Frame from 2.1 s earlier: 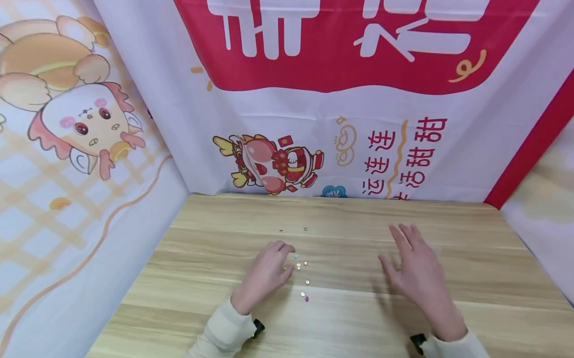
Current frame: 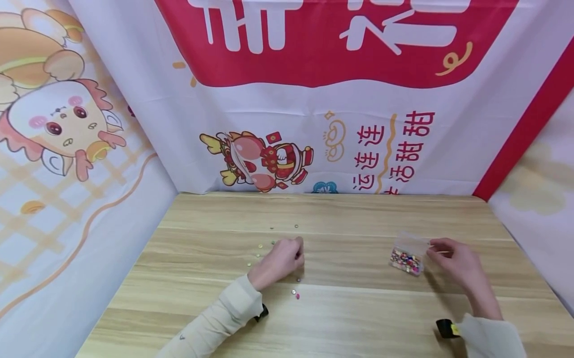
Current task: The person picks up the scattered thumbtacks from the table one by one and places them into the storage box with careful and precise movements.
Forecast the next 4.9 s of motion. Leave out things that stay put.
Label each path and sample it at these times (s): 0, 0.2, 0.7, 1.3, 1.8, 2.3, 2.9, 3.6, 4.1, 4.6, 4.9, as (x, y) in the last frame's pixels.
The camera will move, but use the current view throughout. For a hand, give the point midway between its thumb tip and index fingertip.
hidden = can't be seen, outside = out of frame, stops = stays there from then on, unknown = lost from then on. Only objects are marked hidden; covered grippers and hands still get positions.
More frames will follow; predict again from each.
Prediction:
pale metallic thumbtack: hidden hidden hidden (319, 252) (323, 251) (330, 252) (351, 255) (368, 257) (379, 255) (391, 254) hidden
left hand: (297, 255) (301, 256) (308, 257) (315, 252) (319, 251) (325, 251) (347, 254) (364, 256) (374, 254) (387, 254) (390, 253)
right hand: (424, 246) (423, 245) (415, 257) (412, 264) (411, 262) stops

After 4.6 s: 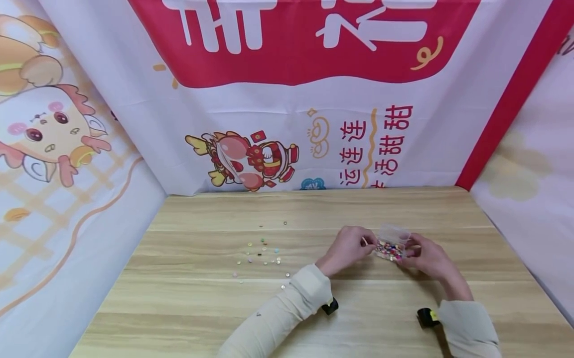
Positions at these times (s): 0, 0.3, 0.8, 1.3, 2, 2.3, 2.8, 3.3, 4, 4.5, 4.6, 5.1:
left hand: (371, 246) (374, 245) (379, 244) (371, 240) (360, 235) (338, 234) (311, 238) (287, 260) (273, 280) (276, 287) (278, 286) (282, 287)

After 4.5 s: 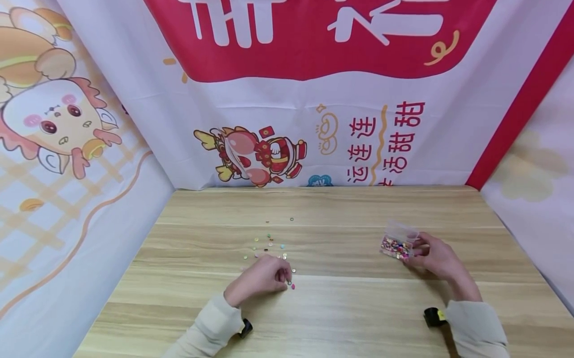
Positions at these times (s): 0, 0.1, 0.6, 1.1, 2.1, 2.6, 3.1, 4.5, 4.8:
left hand: (283, 283) (284, 282) (289, 283) (290, 283) (299, 266) (316, 261) (335, 259) (370, 256) (377, 253)

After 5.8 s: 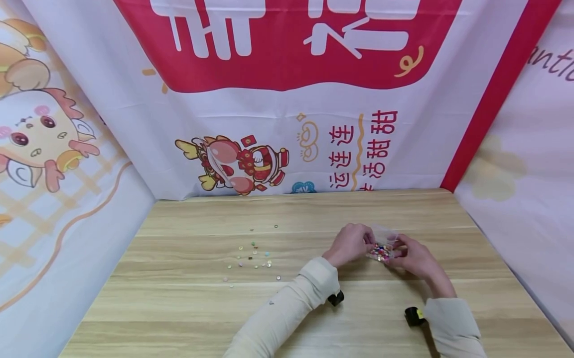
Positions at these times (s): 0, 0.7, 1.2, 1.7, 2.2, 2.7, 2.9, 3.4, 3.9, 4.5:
left hand: (368, 245) (363, 243) (354, 242) (343, 247) (323, 255) (299, 262) (294, 265) (278, 274) (275, 275) (279, 269)

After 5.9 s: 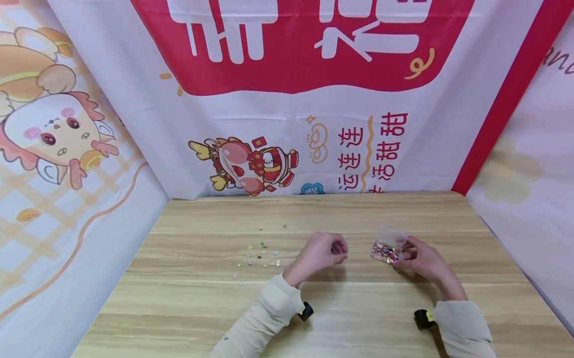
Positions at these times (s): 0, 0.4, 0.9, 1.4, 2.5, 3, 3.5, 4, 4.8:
left hand: (342, 255) (351, 253) (359, 251) (374, 251) (384, 241) (378, 241) (356, 245) (324, 257) (289, 285)

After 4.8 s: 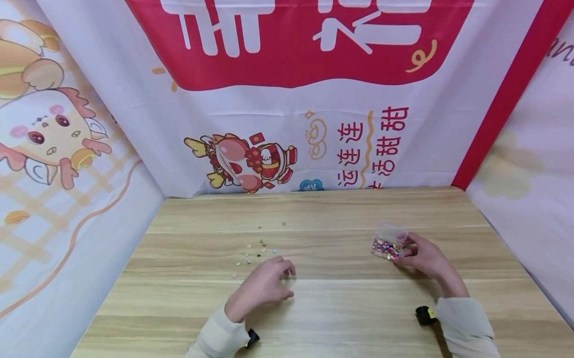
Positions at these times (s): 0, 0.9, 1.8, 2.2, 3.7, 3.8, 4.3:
pink thumbtack: hidden hidden (301, 284) (312, 279) (350, 268) (353, 266) (369, 258)
left hand: (290, 284) (284, 294) (297, 283) (305, 279) (344, 267) (347, 265) (363, 258)

